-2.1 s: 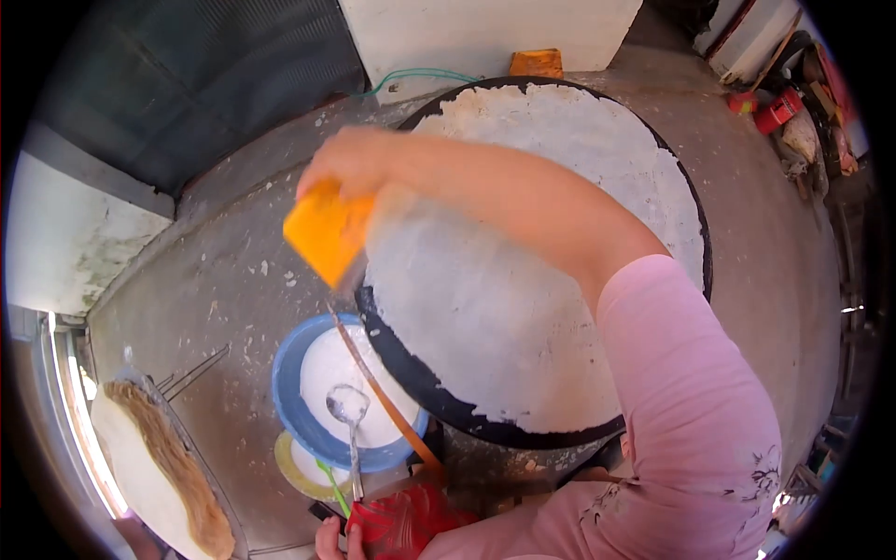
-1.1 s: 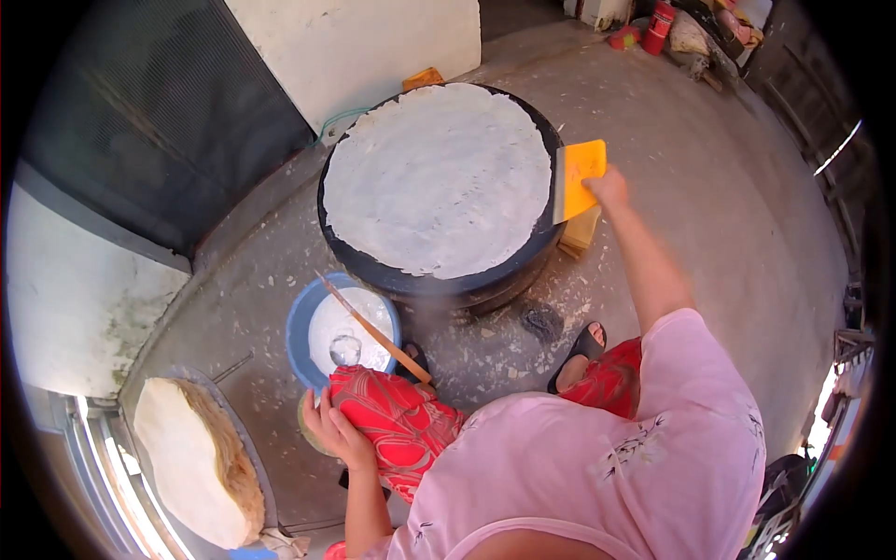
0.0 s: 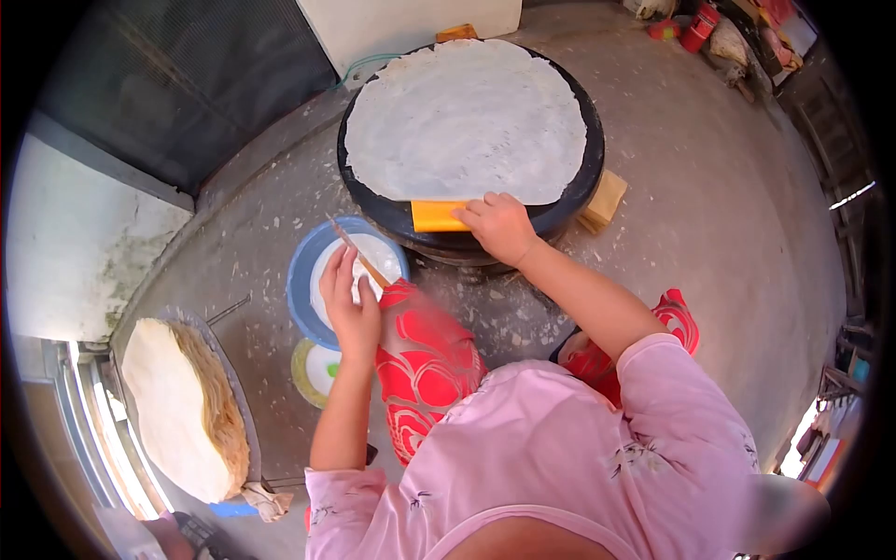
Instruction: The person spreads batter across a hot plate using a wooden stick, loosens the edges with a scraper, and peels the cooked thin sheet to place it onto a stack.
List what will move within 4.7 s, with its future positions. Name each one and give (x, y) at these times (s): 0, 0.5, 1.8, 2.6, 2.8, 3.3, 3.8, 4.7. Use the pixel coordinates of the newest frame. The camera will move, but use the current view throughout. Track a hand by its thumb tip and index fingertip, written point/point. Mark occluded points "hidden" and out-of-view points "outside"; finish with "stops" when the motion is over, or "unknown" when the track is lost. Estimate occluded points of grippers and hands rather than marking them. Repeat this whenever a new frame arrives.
yellow scraper with metal blade: (442, 216) (452, 234) (440, 140) (520, 250) (527, 224) (436, 152) (164, 193) (307, 276)
thin round cooked sheet: (465, 123) (464, 123) (472, 94) (459, 147) (449, 157) (242, 163) (102, 292) (172, 421)
left hand: (361, 278)/(354, 251) (412, 194)/(414, 179) (428, 93)/(429, 91) (391, 252)/(374, 221) (376, 226)/(371, 231) (183, 139)/(172, 151) (65, 319)/(65, 309) (215, 497)/(210, 486)
right hand: (475, 224)/(463, 215) (484, 245)/(470, 231) (456, 153)/(455, 150) (551, 258)/(547, 233) (571, 237)/(554, 211) (415, 78)/(431, 23) (70, 182)/(71, 174) (247, 249)/(234, 226)

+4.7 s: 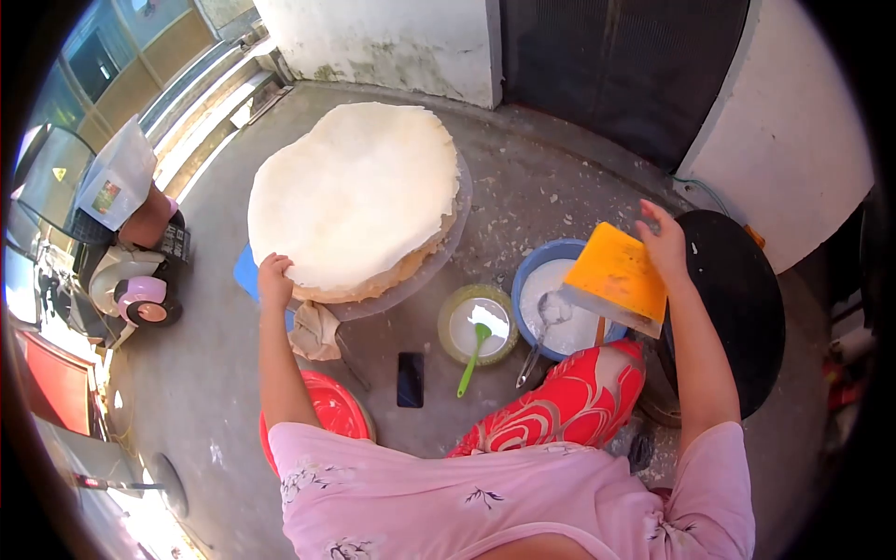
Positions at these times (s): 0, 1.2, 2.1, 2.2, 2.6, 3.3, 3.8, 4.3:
yellow scraper with metal blade: (617, 280) (562, 224) (422, 169) stops
long wooden spreading stick: (601, 329) (601, 329) (601, 329) (591, 326) (705, 281) (695, 342) (604, 338) (524, 333)
left hand: (281, 274)/(291, 263) (512, 293)/(505, 255) (423, 203)/(436, 200) (453, 233)/(462, 231) (506, 325)/(509, 321) (517, 349)/(517, 345) (479, 371)/(465, 355) (470, 381)/(473, 387)
right hand: (638, 226)/(645, 203) (596, 240)/(579, 229) (596, 355)/(604, 354) (576, 361)/(583, 366) (685, 343)/(698, 327) (676, 411)/(688, 388) (627, 369)/(618, 351) (547, 351)/(542, 346)

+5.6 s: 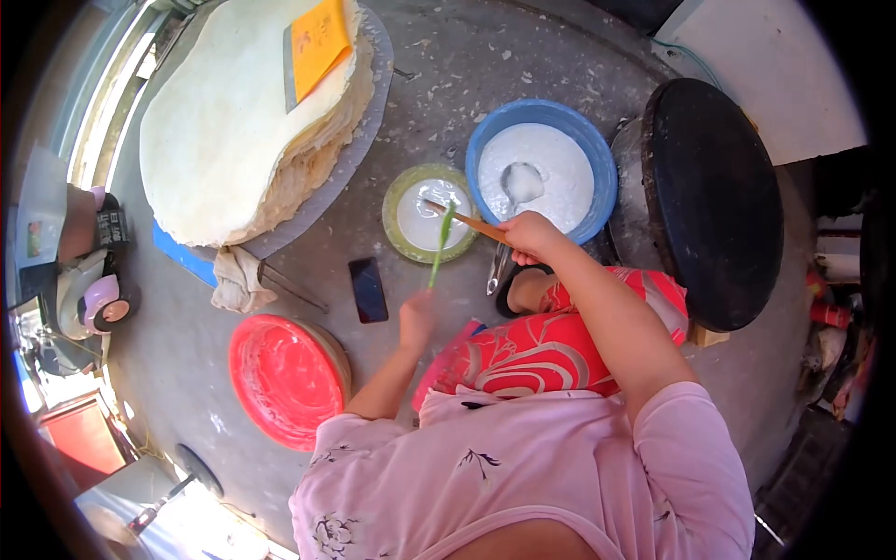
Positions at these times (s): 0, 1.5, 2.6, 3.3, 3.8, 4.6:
long wooden spreading stick: (483, 228) (500, 219) (492, 228) (634, 176) (696, 262) (693, 258)
green plastic brush: (441, 245) (419, 227) (432, 229) stops
long metal ladle: (508, 224) (508, 224) (508, 224) (514, 222) (525, 210) (529, 174)
left hand: (427, 293)/(431, 297) (413, 261)/(409, 265) (419, 270)/(427, 280) (506, 230)/(516, 247) (507, 233)/(498, 235) (534, 197)/(520, 202)
right hand: (511, 237)/(500, 236) (544, 238)/(528, 225) (523, 243)/(511, 235) (687, 239)/(675, 220) (714, 347)/(712, 328) (704, 345)/(706, 323)

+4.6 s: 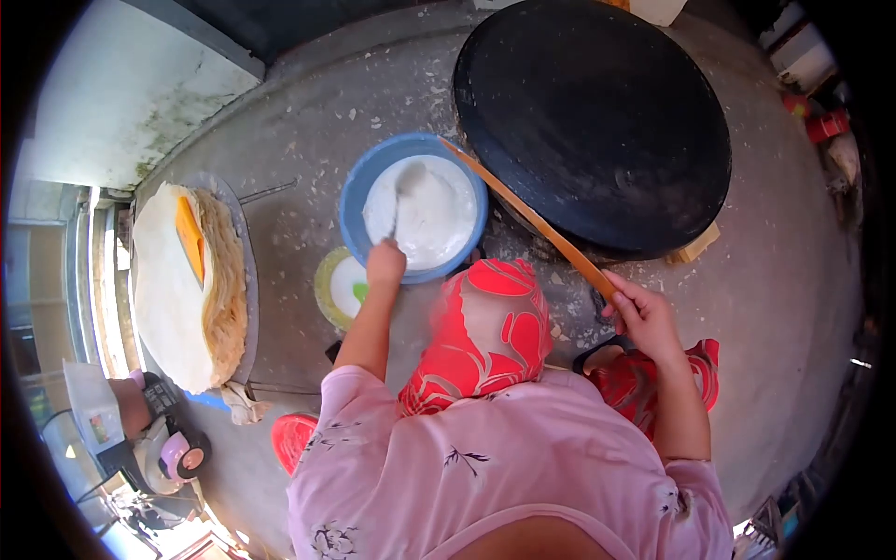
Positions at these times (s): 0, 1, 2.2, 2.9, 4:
long wooden spreading stick: (532, 220) (540, 214) (562, 210) (570, 213) (579, 133)
long metal ladle: (396, 217) (402, 228) (340, 256) (320, 218) (499, 103)
left hand: (396, 241)/(392, 250) (397, 265)/(394, 270) (331, 305)/(354, 302) (309, 284)/(340, 277) (487, 131)/(494, 134)
right hand: (616, 299)/(606, 273) (620, 298)/(611, 272) (629, 317)/(628, 296) (632, 313)/(633, 305) (635, 224)/(636, 187)

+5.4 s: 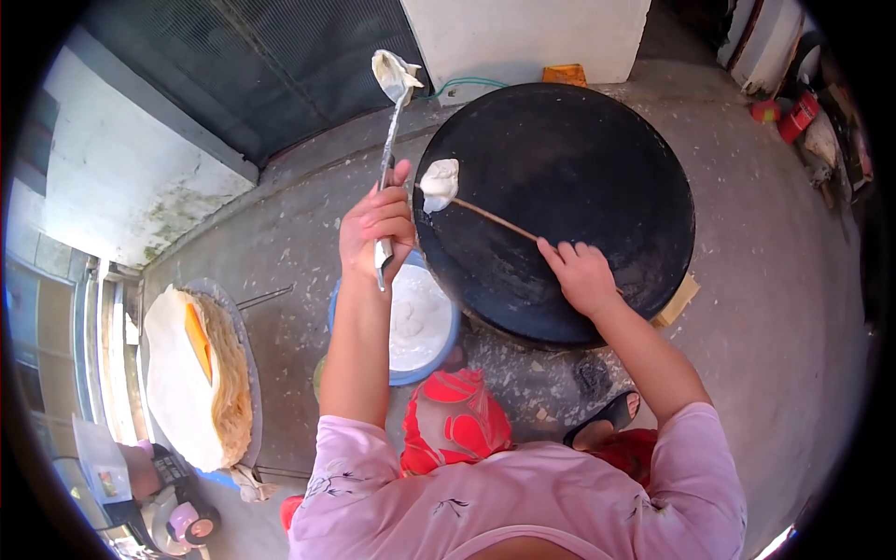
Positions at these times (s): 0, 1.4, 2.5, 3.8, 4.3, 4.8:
long wooden spreading stick: (510, 225) (523, 165) (524, 181) (599, 169) (602, 156) (668, 174)
long metal ladle: (388, 157) (385, 331) (383, 333) (380, 325) (381, 325) (346, 325)
left hand: (381, 183)/(403, 163) (380, 356)/(392, 343) (379, 353)/(392, 342) (378, 350)/(391, 339) (376, 349)/(390, 340) (343, 347)/(354, 334)
right hand: (564, 267)/(547, 241) (559, 213)/(555, 188) (555, 227)/(554, 197) (601, 240)/(616, 205) (610, 204)/(621, 174) (676, 224)/(679, 204)

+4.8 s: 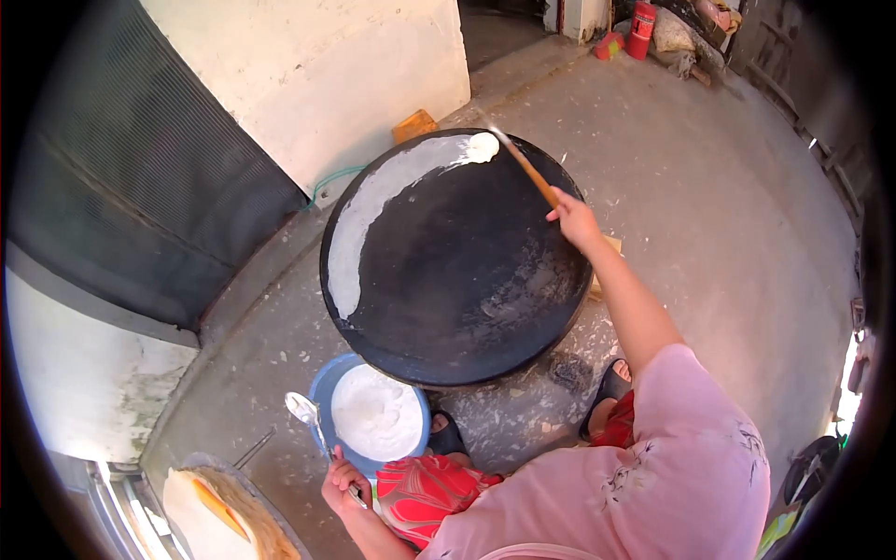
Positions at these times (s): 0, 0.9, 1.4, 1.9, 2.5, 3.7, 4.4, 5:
long wooden spreading stick: (529, 169) (480, 205) (516, 198) (440, 235) (442, 252) (439, 344) (367, 360) (415, 405)
left hand: (333, 463)/(335, 448) (345, 458)/(355, 442) (345, 461)/(356, 446) (344, 461)/(357, 445) (345, 460)/(356, 445) (341, 465)/(351, 453) (334, 475)/(346, 461) unknown
right hand: (560, 208)/(553, 188) (506, 224)/(501, 215) (543, 232)/(540, 220) (487, 247)/(480, 238) (479, 268)/(471, 258) (490, 360)/(482, 350) (393, 395)/(380, 362) (432, 447)/(430, 409)

